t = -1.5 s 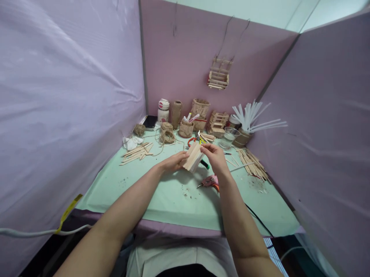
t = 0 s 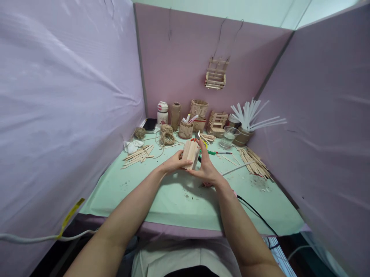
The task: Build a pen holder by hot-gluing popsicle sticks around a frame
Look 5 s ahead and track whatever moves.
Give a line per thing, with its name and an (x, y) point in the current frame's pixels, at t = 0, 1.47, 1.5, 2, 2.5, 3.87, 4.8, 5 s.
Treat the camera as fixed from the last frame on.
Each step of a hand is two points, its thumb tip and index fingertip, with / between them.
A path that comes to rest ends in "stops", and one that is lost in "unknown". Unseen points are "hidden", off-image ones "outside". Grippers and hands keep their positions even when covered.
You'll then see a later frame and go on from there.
popsicle-stick pen holder: (191, 155) (192, 153) (192, 153) (191, 154) (191, 154) (196, 158) (199, 159) (199, 160)
left hand: (193, 162)/(190, 151) (193, 168)/(190, 154) (194, 168)/(190, 154) (193, 169)/(191, 154) (189, 167)/(193, 151) (192, 169)/(192, 154) (193, 169)/(192, 153) (192, 165)/(192, 152)
right hand: (187, 169)/(200, 140) (193, 158)/(194, 156) (192, 159)/(193, 156) (191, 160)/(192, 160) (200, 153)/(205, 141) (237, 155)/(236, 150) (256, 160)/(260, 159) (261, 168)/(262, 165)

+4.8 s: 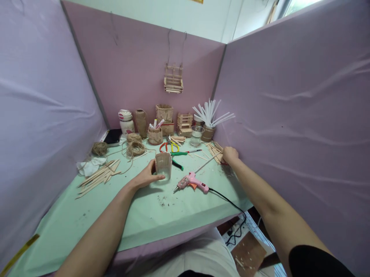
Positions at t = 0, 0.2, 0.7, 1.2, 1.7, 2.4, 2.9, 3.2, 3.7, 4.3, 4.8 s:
pink hot glue gun: (191, 182) (191, 182) (191, 182) (191, 182) (191, 182) (189, 181) (191, 181) (191, 183) (191, 187) (186, 190) (183, 191)
wooden popsicle stick: hidden (224, 142) (189, 149) (149, 168) (141, 164) (144, 167) (142, 166) hidden hidden hidden hidden
left hand: (164, 176)/(162, 160) (162, 173)/(162, 159) (136, 151)/(138, 154) (143, 156)/(142, 155) (134, 154)/(135, 153) (139, 158)/(139, 157) (137, 157)/(137, 158) (174, 151)/(174, 153) (211, 173)/(206, 173) (201, 175)/(198, 179) (172, 152)/(181, 156)
right hand: (220, 153)/(224, 151) (225, 159)/(226, 156) (192, 156)/(192, 161) (154, 173)/(155, 179) (175, 177)/(174, 177) (192, 187)/(198, 186) (193, 188)/(192, 185) unknown

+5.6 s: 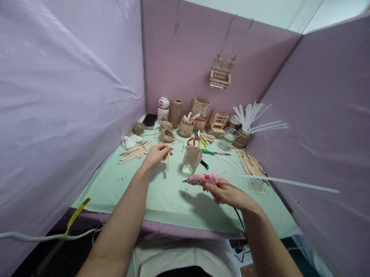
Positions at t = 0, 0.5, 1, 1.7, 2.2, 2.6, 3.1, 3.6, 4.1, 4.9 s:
pink hot glue gun: (205, 180) (209, 175) (211, 175) (205, 172) (204, 172) (204, 173) (206, 174) (207, 177) (204, 184) (201, 188)
wooden popsicle stick: (169, 162) (177, 161) (178, 167) (179, 172) (179, 173) (179, 172) (179, 168) (176, 163) (178, 160) (183, 161)
left hand: (174, 146)/(174, 151) (176, 153)/(175, 154) (176, 157)/(175, 157) (179, 163)/(178, 161) (179, 162)/(178, 161) (178, 162)/(178, 161) (177, 158)/(175, 157) (175, 154)/(172, 153) (179, 154)/(178, 153) (185, 159)/(184, 157)
right hand: (204, 183)/(193, 182) (209, 177)/(203, 188) (210, 177)/(207, 187) (204, 175)/(203, 185) (202, 175)/(202, 186) (203, 176)/(204, 187) (204, 178)/(206, 190) (204, 180)/(207, 193) (202, 184)/(207, 196) (202, 166)/(201, 159)

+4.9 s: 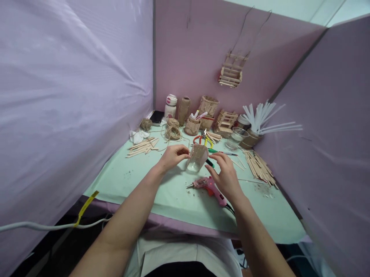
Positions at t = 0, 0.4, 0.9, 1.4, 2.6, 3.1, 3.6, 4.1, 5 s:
left hand: (191, 156)/(189, 155) (192, 157)/(191, 156) (192, 159)/(192, 158) (192, 159)/(192, 159) (197, 149)/(203, 144) (197, 148)/(196, 153) (198, 150)/(195, 154) (198, 150)/(195, 155) (190, 161)/(196, 155)
right hand: (207, 164)/(207, 157) (199, 160)/(196, 157) (198, 160)/(196, 158) (194, 157)/(195, 157) (195, 156)/(197, 162) (196, 157)/(199, 163) (197, 159)/(199, 164) (196, 157)/(199, 163) (196, 155)/(198, 160)

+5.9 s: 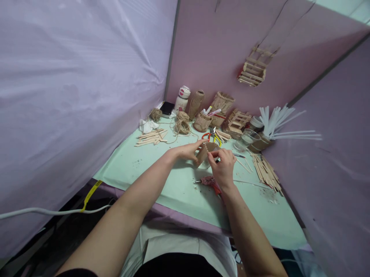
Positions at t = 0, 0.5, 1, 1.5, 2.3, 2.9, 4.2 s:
popsicle-stick pen holder: (206, 155) (207, 155) (209, 154) (209, 154) (210, 155) (218, 148) (223, 145)
left hand: (198, 163)/(212, 143) (199, 167)/(205, 156) (200, 167)/(208, 154) (200, 166)/(208, 153) unknown
right hand: (209, 152)/(210, 157) (209, 152)/(210, 157) (211, 164)/(212, 157) (210, 164)/(212, 154) (210, 162)/(210, 160) (218, 156)/(219, 154) (222, 151)/(225, 153)

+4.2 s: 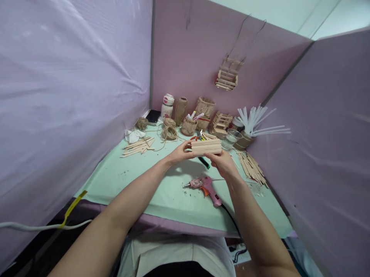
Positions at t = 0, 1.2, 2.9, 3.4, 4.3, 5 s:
popsicle-stick pen holder: (206, 148) (200, 140) (196, 158) stops
wooden popsicle stick: hidden hidden hidden (252, 169) (222, 148) (195, 151)
left hand: (197, 154)/(198, 142) (192, 145)/(195, 138) (195, 163)/(198, 150) (196, 163)/(199, 149) (191, 138)/(191, 137) (190, 137)/(190, 137)
right hand: (205, 153)/(209, 154) (218, 147)/(219, 144) unknown

